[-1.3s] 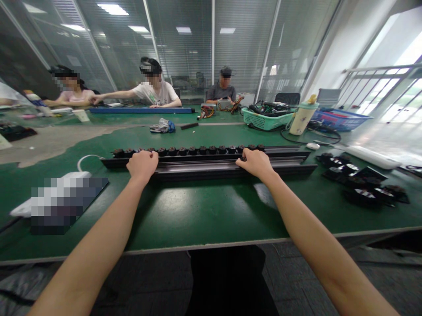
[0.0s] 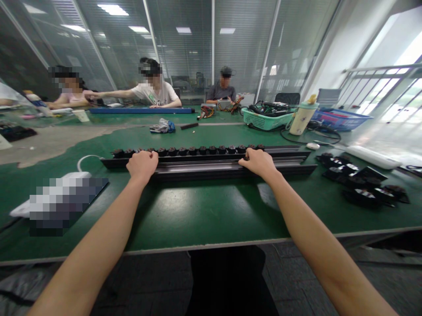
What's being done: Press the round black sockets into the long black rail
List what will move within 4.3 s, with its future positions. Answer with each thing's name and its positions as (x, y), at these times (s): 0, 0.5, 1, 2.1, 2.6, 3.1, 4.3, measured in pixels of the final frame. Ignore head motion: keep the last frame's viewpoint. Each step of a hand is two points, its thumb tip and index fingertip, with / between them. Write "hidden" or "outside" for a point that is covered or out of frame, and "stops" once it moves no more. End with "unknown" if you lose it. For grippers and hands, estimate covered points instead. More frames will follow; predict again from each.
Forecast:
right hand: (242, 159)/(247, 158) (242, 160)/(248, 159) (243, 158)/(249, 157) (246, 158)/(253, 156) (247, 158)/(254, 157) (249, 159)/(256, 156) (256, 159)/(263, 157)

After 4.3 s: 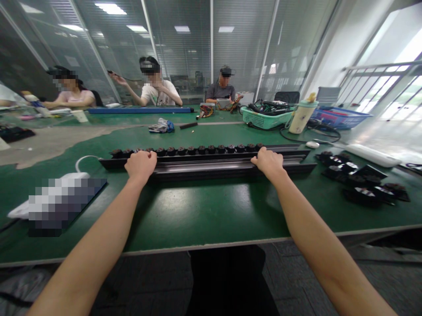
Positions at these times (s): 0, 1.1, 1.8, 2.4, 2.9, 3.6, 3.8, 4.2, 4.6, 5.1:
right hand: (256, 158)/(262, 156) (254, 159)/(262, 157) (257, 158)/(264, 156) (260, 158)/(268, 158) (262, 157)/(271, 156) (265, 157)/(276, 156) (266, 157)/(277, 156) (267, 157)/(278, 155) (269, 156)/(281, 155) (271, 157)/(284, 154)

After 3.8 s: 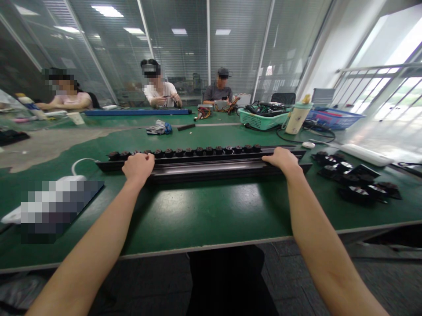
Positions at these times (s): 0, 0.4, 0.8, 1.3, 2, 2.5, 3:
right hand: (263, 158)/(274, 157) (264, 158)/(275, 156) (266, 157)/(277, 155) (269, 158)/(280, 155) (272, 157)/(285, 154) (275, 157)/(291, 154) (279, 156)/(295, 153)

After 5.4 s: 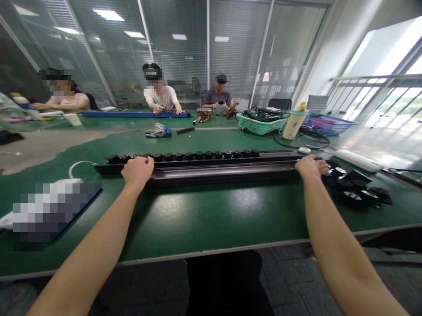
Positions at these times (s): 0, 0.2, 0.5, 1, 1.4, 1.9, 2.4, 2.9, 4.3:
empty black channel rail: (219, 175) (219, 175) (219, 175) (219, 175) (219, 175) (219, 175) (211, 176) (205, 191) (378, 229)

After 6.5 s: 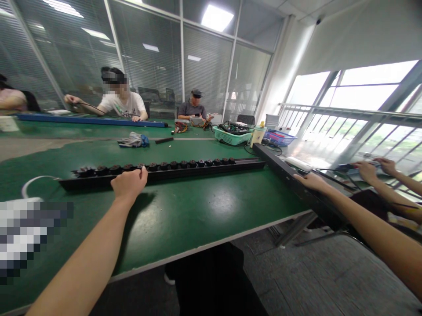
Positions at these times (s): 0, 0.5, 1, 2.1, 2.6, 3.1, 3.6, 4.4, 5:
empty black channel rail: (307, 190) (285, 176) stops
long black rail with round sockets: (175, 171) (175, 171) (175, 171) (183, 174) (183, 179) stops
round black socket: (231, 162) (231, 162) (231, 162) (225, 167) (230, 171) (231, 173) (226, 172) (236, 170) (236, 170)
left hand: (144, 169)/(140, 177) (144, 170)/(139, 177) (146, 171)/(142, 180) (160, 173)/(157, 168) (159, 172)/(153, 174) (157, 170)/(151, 178) (149, 169)/(145, 178) (154, 169)/(149, 178) (153, 168)/(148, 178)
right hand: (295, 175)/(303, 187) (276, 230)/(253, 200) (221, 250)/(194, 233) (216, 172)/(219, 167) (221, 176)/(224, 171) (221, 178)/(224, 172) (215, 178)/(219, 172) (231, 169)/(231, 169) (232, 170)/(232, 170)

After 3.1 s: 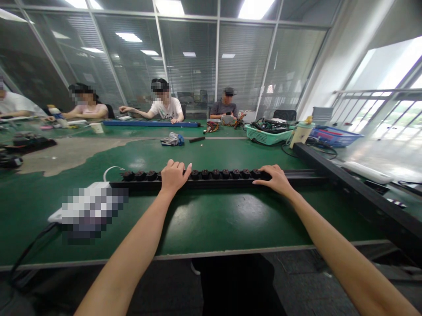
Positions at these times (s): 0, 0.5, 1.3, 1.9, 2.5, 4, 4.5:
round black socket: (265, 176) (259, 174) (271, 172) stops
left hand: (190, 166)/(185, 173) (184, 165)/(180, 172) (188, 165)/(183, 173) (187, 165)/(183, 173) (187, 165)/(183, 174) (183, 165)/(181, 173) (181, 165)/(179, 173)
right hand: (253, 180)/(256, 173) (246, 179)/(251, 173) (265, 171)/(265, 170) stops

